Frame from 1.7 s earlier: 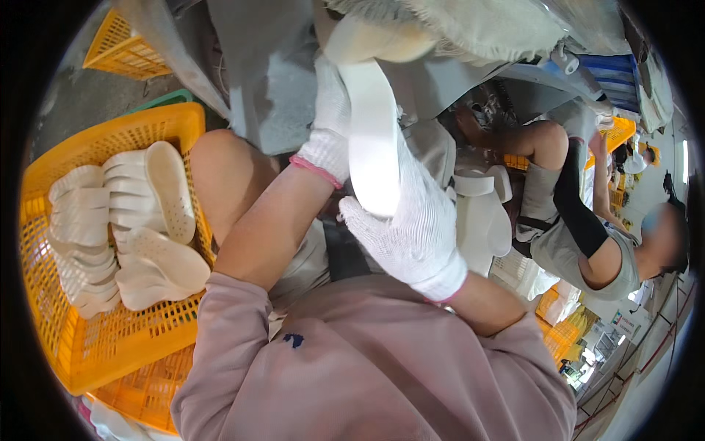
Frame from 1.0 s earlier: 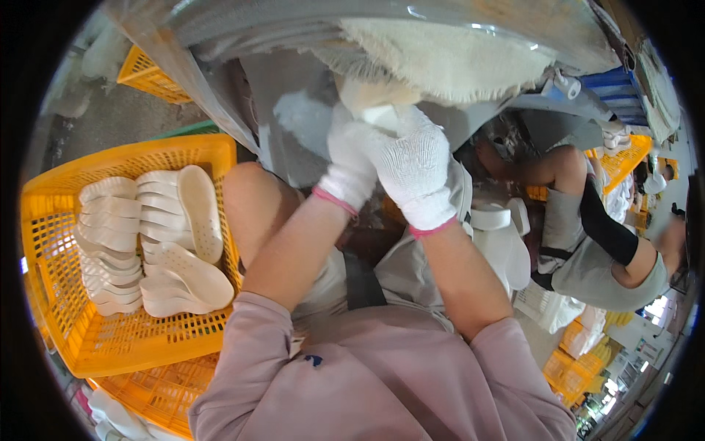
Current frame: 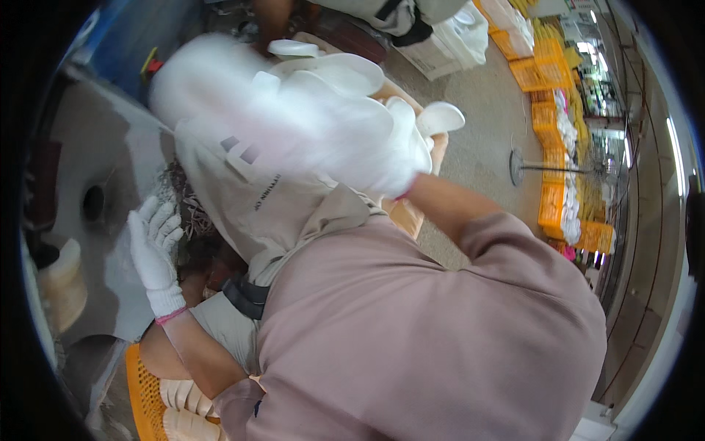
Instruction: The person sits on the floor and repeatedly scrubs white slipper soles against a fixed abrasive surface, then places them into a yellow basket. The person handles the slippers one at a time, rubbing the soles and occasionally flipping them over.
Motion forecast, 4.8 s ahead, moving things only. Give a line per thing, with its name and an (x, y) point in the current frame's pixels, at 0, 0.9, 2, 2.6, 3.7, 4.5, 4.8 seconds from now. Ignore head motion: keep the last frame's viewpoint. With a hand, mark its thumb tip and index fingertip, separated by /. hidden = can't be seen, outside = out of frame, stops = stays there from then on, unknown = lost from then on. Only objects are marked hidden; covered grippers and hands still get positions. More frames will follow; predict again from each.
white slipper sole: (248, 105) (415, 133) hidden hidden hidden hidden hidden
white slipper sole: hidden hidden (193, 315) (108, 154) (136, 204) (117, 263) (169, 257)
left hand: (139, 212)/(156, 198) (179, 368)/(170, 362) (198, 275)/(156, 282) (97, 184)/(104, 168) (134, 196)/(147, 201) (98, 235)/(103, 210) (102, 229)/(105, 202)
right hand: (296, 168)/(289, 123) (433, 118)/(434, 111) (203, 139)/(189, 139) (122, 156)/(116, 148) (83, 162)/(98, 131) (137, 274)/(113, 270) (125, 281)/(118, 263)

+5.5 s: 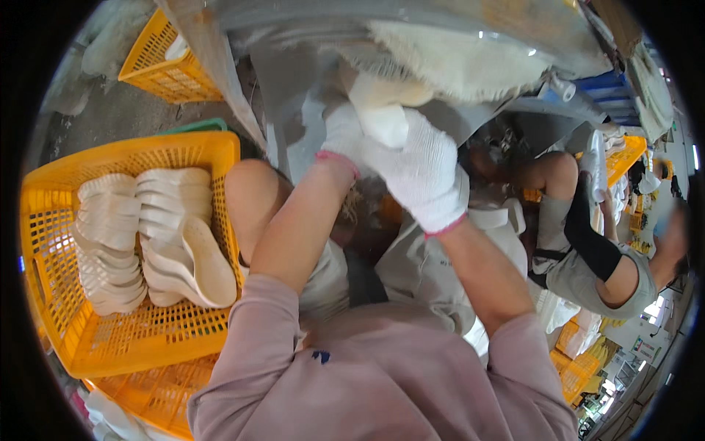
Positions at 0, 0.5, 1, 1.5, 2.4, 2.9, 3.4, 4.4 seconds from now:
white slipper sole: (383, 123) (389, 182) (388, 170) (380, 166) (490, 332) (479, 323) hidden hidden
white slipper sole: (208, 260) (208, 260) (208, 260) (208, 260) (208, 260) (208, 260) (208, 260) (241, 290)
white slipper sole: (171, 282) (171, 282) (171, 282) (171, 282) (171, 282) (171, 282) (171, 282) (144, 224)
left hand: (343, 76)/(366, 78) (355, 89)/(381, 85) (374, 95)/(379, 90) (343, 87)/(356, 85) (379, 142)/(373, 151) (380, 172)/(373, 161) (150, 258)/(132, 265) (150, 239)/(108, 236)
right hand: (367, 161)/(386, 137) (365, 179)/(374, 140) (357, 173)/(366, 135) (391, 181)/(383, 163) (496, 336)/(507, 335) (462, 331)/(469, 337) (549, 276)/(551, 270) (255, 305)/(233, 290)

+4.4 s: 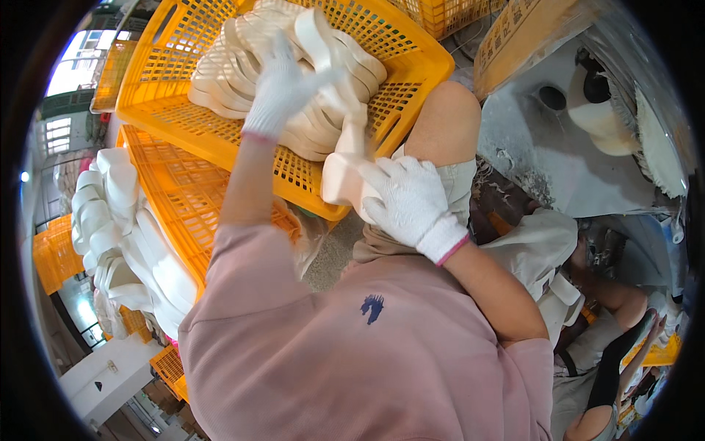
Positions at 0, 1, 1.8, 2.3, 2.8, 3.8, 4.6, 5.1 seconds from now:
white slipper sole: (350, 174) (580, 247) (606, 192) (563, 214) (554, 163) (540, 179) (556, 180) (528, 153)
white slipper sole: (322, 57) (340, 56) (340, 56) (340, 56) (340, 56) (340, 56) (340, 56) hidden
left hand: (328, 67)/(288, 35) (597, 199)/(600, 197) (611, 164)/(603, 165) (595, 185)/(590, 179) (557, 101)/(574, 124) (559, 120)/(570, 138) (552, 96)/(566, 111) (545, 101)/(550, 111)
right hand: (377, 187)/(370, 160) (581, 297)/(601, 289) (616, 226)/(636, 224) (609, 184)/(615, 180) (548, 191)/(569, 164) (536, 183)/(568, 167) (557, 153)/(553, 135) (539, 198)/(562, 190)

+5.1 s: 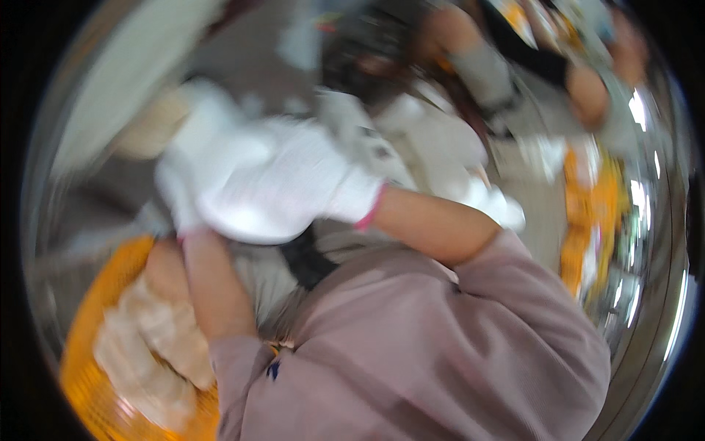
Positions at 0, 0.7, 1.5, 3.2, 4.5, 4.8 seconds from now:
white slipper sole: (226, 165) (469, 220) (467, 243) hidden hidden hidden
white slipper sole: hidden hidden hidden (148, 353) (308, 67) (237, 58)
left hand: (174, 132)/(189, 119) (248, 135)/(246, 144) (253, 145)/(248, 151) (164, 331)/(155, 321) (271, 57)/(275, 60) (201, 78)/(207, 84)
right hand: (258, 193)/(261, 141) (460, 247)/(469, 243) (496, 247)/(503, 249) (329, 214)/(306, 162) (302, 79)/(311, 32) (268, 31)/(283, 11)

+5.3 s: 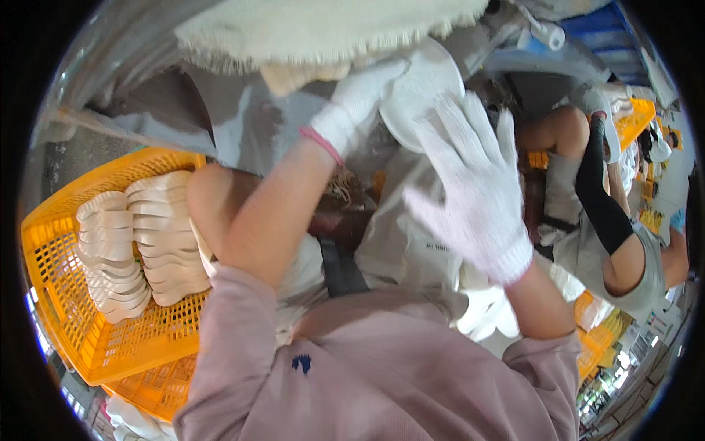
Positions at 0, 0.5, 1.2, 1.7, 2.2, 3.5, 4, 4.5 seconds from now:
white slipper sole: (421, 94) (333, 114) (337, 144) (333, 123) (338, 120) (330, 168) (360, 182) (454, 319)
left hand: (403, 65)/(410, 63) (291, 68)/(329, 63) (306, 62)/(330, 52) (313, 75)/(341, 72) (321, 73)/(342, 65) (252, 78)/(295, 60) (250, 99)/(294, 87) (357, 147)/(353, 136)
right hand: (420, 152)/(429, 110) (340, 143)/(339, 118) (312, 174)/(312, 161) (310, 148)/(338, 110) (344, 158)/(342, 130) (343, 160)/(340, 138) (367, 235)/(397, 174) (461, 330)/(468, 339)

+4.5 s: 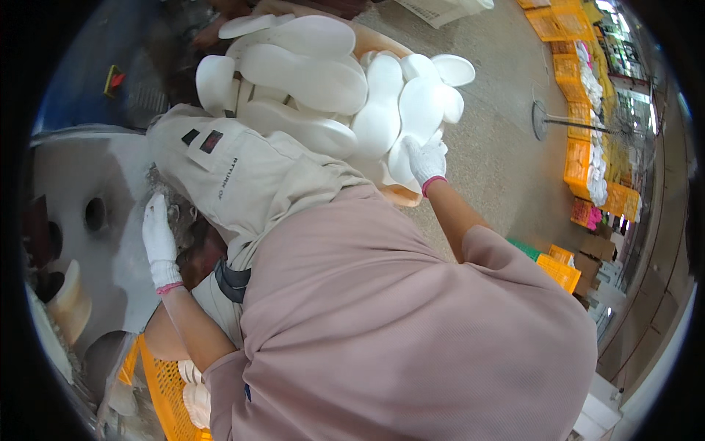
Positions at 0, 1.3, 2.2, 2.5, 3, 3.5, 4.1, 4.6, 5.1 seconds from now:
white slipper sole: (419, 127) hidden hidden (394, 112) hidden hidden hidden hidden hidden
white slipper sole: hidden (144, 239) (99, 191) (103, 191) (113, 190) (119, 220) (139, 224) (120, 225) (138, 214)
left hand: (161, 202)/(160, 195) (147, 302)/(135, 273) (104, 196)/(113, 189) (104, 233)/(109, 229) (84, 245)/(89, 207) (99, 242)/(99, 223) (98, 255)/(91, 224) (97, 254)/(97, 235) (101, 248)/(99, 227)
right hand: (422, 133)/(444, 128) (166, 217)/(160, 204) (86, 220)/(82, 177) (62, 219)/(63, 201) (129, 224)/(110, 235) (109, 279)/(97, 267) (147, 299)/(115, 283) (113, 289)/(98, 266) (133, 294)/(119, 279)

